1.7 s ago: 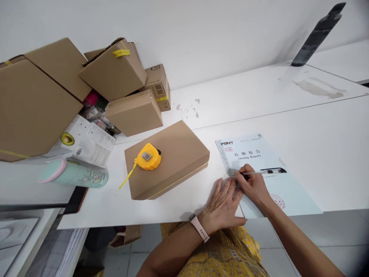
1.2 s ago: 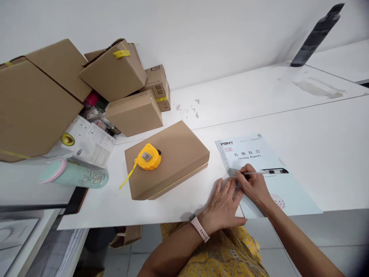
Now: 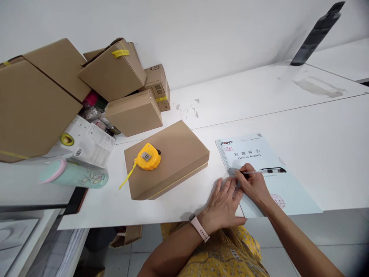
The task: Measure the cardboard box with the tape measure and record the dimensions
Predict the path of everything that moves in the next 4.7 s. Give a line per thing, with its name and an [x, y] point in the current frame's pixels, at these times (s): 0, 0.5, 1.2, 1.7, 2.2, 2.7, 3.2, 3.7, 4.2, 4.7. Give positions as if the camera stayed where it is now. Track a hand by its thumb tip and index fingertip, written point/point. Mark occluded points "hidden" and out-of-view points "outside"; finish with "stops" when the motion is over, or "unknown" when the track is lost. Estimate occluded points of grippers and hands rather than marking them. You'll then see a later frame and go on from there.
yellow tape measure: [148, 158] [148, 158] [148, 158] [148, 158] [148, 158] [148, 158] [152, 158] [162, 156] [164, 170] [121, 164]
closed cardboard box with yellow tape seam: [168, 160] [168, 160] [168, 160] [168, 160] [168, 160] [168, 160] [168, 160] [182, 166] [178, 166] [178, 166]
black and clear pen: [261, 172] [262, 171] [261, 171] [262, 171] [261, 170] [251, 182] [247, 190] stops
left hand: [249, 220]/[242, 187] [249, 220]/[243, 187] [249, 220]/[243, 186] [249, 220]/[243, 187] [249, 219]/[243, 187] [252, 225]/[244, 190] [155, 169]/[137, 154] [168, 164]/[158, 152] [155, 167]/[165, 166] [111, 157]/[120, 159]
right hand: [235, 170]/[241, 176] [235, 171]/[242, 176] [236, 171]/[242, 176] [236, 171]/[242, 176] [236, 171]/[242, 176] [246, 170]/[237, 162] unknown

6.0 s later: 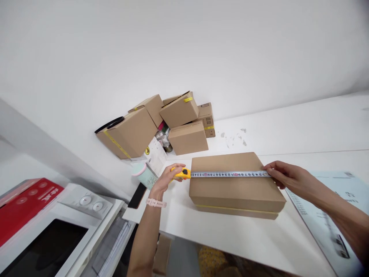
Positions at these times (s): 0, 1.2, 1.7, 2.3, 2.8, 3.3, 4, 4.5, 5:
yellow tape measure: [183, 174] [253, 230] [232, 225] [185, 209] [210, 236] [252, 256] [265, 258] [262, 256] [229, 257]
closed cardboard box with yellow tape seam: [234, 185] [234, 185] [234, 185] [238, 183] [244, 184] [245, 181] [242, 179] [242, 180] [237, 181]
left hand: [184, 167]/[187, 167] [247, 214]/[254, 215] [225, 213]/[229, 203] [180, 202]/[182, 195] [212, 238]/[208, 206] [259, 256]/[254, 233] [278, 265]/[263, 235] [278, 268]/[263, 236] [232, 276]/[232, 228]
right hand: [266, 166]/[266, 174] [227, 153]/[228, 157] [241, 136]/[236, 141] [282, 195]/[273, 175] [270, 159]/[269, 158] [269, 158]/[253, 152] [263, 156]/[241, 152] [262, 156]/[241, 152] [254, 175]/[249, 168]

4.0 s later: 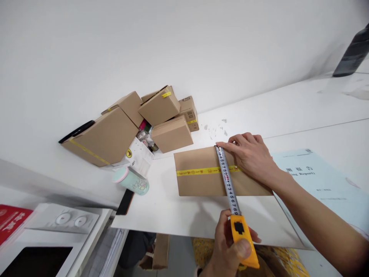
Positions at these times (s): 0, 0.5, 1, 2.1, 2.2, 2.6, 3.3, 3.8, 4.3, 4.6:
yellow tape measure: [244, 241] [242, 239] [211, 248] [195, 168] [194, 163] stops
closed cardboard box with yellow tape seam: [221, 171] [220, 172] [216, 174] [212, 163] stops
black and clear pen: [293, 206] [293, 206] [293, 206] [293, 206] [299, 198] [305, 190] [321, 191] [312, 176] [312, 184] [310, 185]
left hand: [251, 248]/[241, 221] [251, 250]/[241, 221] [208, 272]/[212, 221] [203, 175]/[194, 157] [200, 169]/[192, 153] [248, 203]/[254, 187] [323, 256]/[296, 207] [321, 257]/[295, 210] stops
right hand: [236, 147]/[217, 145] [236, 147]/[218, 145] [230, 166]/[225, 160] [283, 177]/[296, 185] [286, 177]/[301, 186] [300, 179]/[294, 176] [283, 180]/[283, 187] [282, 183]/[286, 188] [281, 188]/[289, 196] [281, 189]/[289, 197]

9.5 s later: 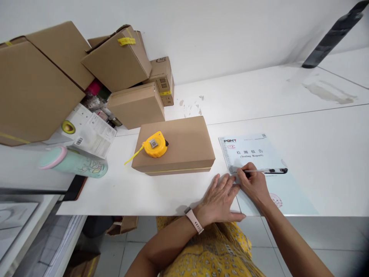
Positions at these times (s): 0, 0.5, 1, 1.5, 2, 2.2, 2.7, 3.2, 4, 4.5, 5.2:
yellow tape measure: [155, 145] [155, 145] [159, 145] [194, 219] [113, 163] [113, 146] [124, 146] [126, 146] [131, 169] [187, 181] [193, 200]
black and clear pen: [262, 171] [246, 176] [245, 185] stops
left hand: [247, 219]/[240, 186] [224, 195]/[224, 178] [168, 151]/[161, 139] [201, 248]/[199, 201] [110, 161]/[106, 147] [107, 140]/[106, 135] [118, 141]/[120, 137] [118, 140]/[123, 138] [124, 176]/[128, 159] [183, 185]/[189, 171] [186, 202]/[191, 181]
right hand: [238, 169]/[243, 175] [257, 171]/[244, 157] [257, 174]/[251, 164] [208, 216]/[198, 212] [247, 149]/[246, 159] [215, 134]/[218, 144] [205, 132]/[209, 137] [204, 133]/[209, 134] [202, 123]/[206, 130] [170, 115]/[179, 118] [170, 121]/[184, 123]

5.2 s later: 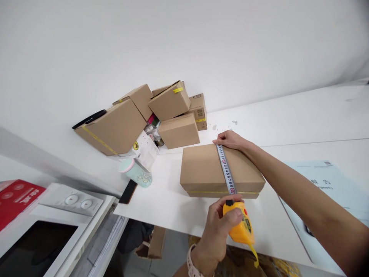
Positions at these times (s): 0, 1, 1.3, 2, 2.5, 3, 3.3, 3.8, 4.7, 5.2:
yellow tape measure: [239, 223] [174, 195] [176, 185] [242, 233] [249, 239] [244, 233] [243, 232] [226, 252] [232, 225] [205, 159]
closed cardboard box with yellow tape seam: [221, 171] [225, 170] [230, 173] [226, 161] [225, 160] [225, 159] [225, 160] [222, 170] [220, 166] [220, 166]
left hand: [241, 211]/[239, 198] [162, 188]/[175, 179] [164, 180]/[176, 168] [248, 232]/[246, 206] [261, 246]/[253, 213] [247, 234]/[246, 209] [248, 235]/[248, 209] [223, 276]/[229, 223] [245, 249]/[218, 186] [208, 163]/[209, 144]
right hand: [211, 142]/[224, 144] [266, 162]/[254, 156] [258, 143]/[256, 150] [246, 137]/[229, 130] [245, 137]/[226, 134] [244, 137]/[226, 135] [243, 137]/[226, 136] [250, 169]/[233, 158] [267, 207]/[262, 205] [298, 194]/[294, 191]

